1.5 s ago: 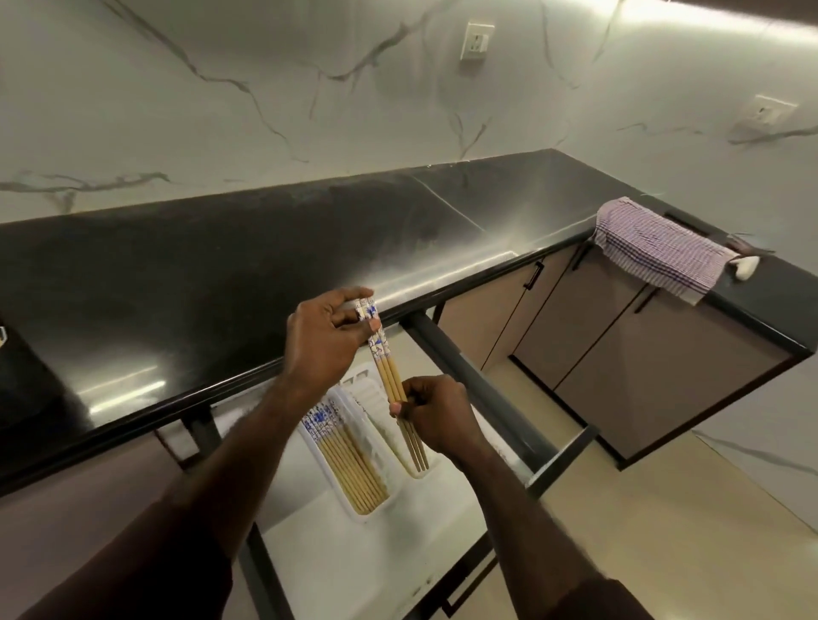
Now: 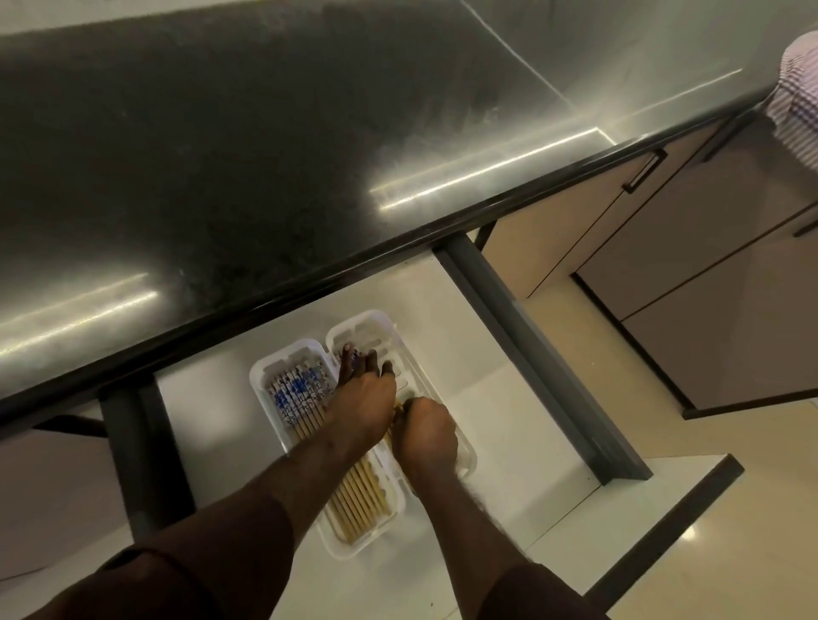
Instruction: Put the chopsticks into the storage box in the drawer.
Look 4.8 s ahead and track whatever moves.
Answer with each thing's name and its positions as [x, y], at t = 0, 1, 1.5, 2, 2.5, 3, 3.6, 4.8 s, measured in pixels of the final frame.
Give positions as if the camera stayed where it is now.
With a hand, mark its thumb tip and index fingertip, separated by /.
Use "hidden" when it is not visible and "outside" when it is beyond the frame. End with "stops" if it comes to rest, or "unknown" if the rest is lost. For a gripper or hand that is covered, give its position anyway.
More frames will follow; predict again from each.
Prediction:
bunch of wooden chopsticks with blue-white tops: [387, 415] [392, 421] [398, 372] stops
left hand: [391, 394]/[387, 348] [384, 409]/[384, 390] [383, 330]/[383, 293] unknown
right hand: [409, 415]/[405, 417] [404, 424]/[399, 412] [405, 355]/[406, 294] unknown

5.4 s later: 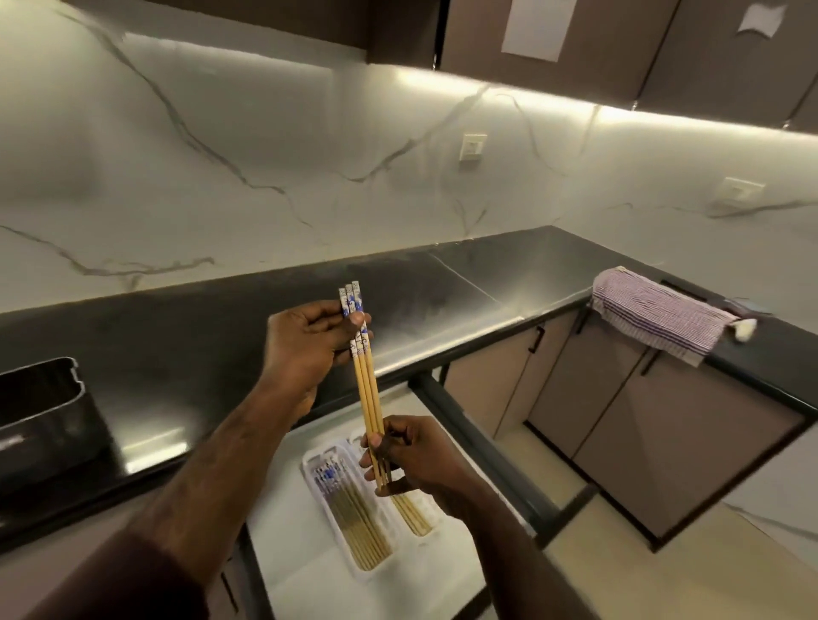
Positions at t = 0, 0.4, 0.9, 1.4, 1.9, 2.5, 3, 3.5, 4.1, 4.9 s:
bunch of wooden chopsticks with blue-white tops: [367, 384] [418, 421] [410, 452] [406, 473] [402, 487] [404, 481] [404, 484] [406, 486] [407, 488] [427, 482]
left hand: [359, 319]/[359, 304] [410, 383]/[406, 372] [408, 436]/[402, 422] [404, 460]/[401, 456] [397, 473]/[391, 459] [406, 472]/[394, 440] [406, 476]/[392, 448] [403, 480]/[395, 462] [407, 473]/[396, 468] [427, 495]/[401, 467]
right hand: [370, 435]/[362, 445] [423, 451]/[420, 459] [421, 474]/[424, 485] [415, 483]/[419, 485] [414, 486]/[410, 490] [403, 489]/[409, 482] [402, 491]/[407, 486] [409, 484]/[411, 480] [416, 484]/[420, 480] [454, 493]/[456, 479]

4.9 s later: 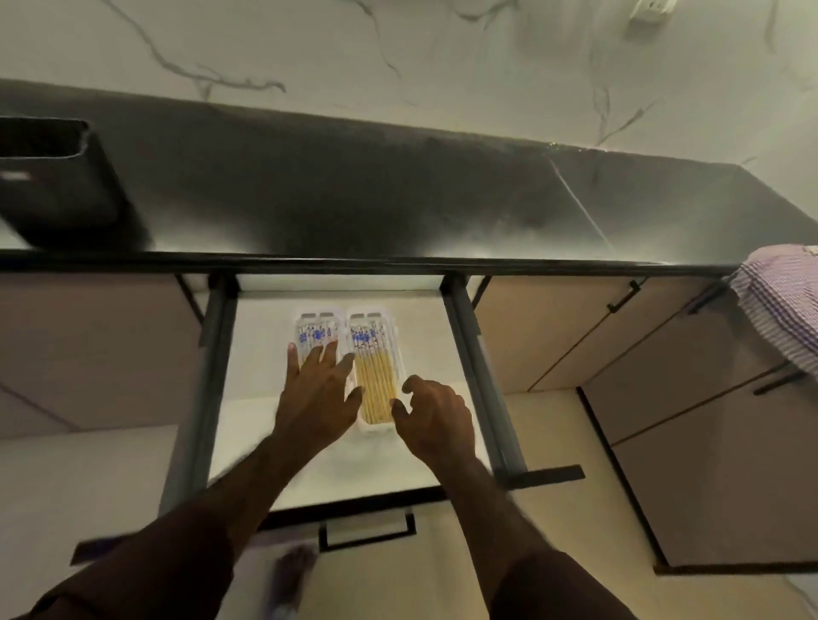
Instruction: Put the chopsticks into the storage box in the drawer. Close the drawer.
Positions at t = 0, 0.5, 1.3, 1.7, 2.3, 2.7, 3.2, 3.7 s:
kitchen drawer with black handle: [348, 396] [348, 396] [353, 398] [350, 371] [346, 312] [348, 303] [349, 298] [350, 292]
left hand: [364, 384]/[353, 347] [254, 580]/[205, 509] [227, 609]/[163, 567] [248, 529]/[190, 490] [264, 365]/[223, 330] [273, 330]/[236, 292] [284, 310]/[246, 273] [292, 306]/[258, 270]
right hand: [392, 395]/[406, 385] [361, 550]/[371, 536] [370, 559]/[366, 534] [368, 506]/[366, 496] [353, 375]/[354, 368] [354, 326]/[353, 321] [351, 320]/[352, 308] [349, 305]/[350, 297]

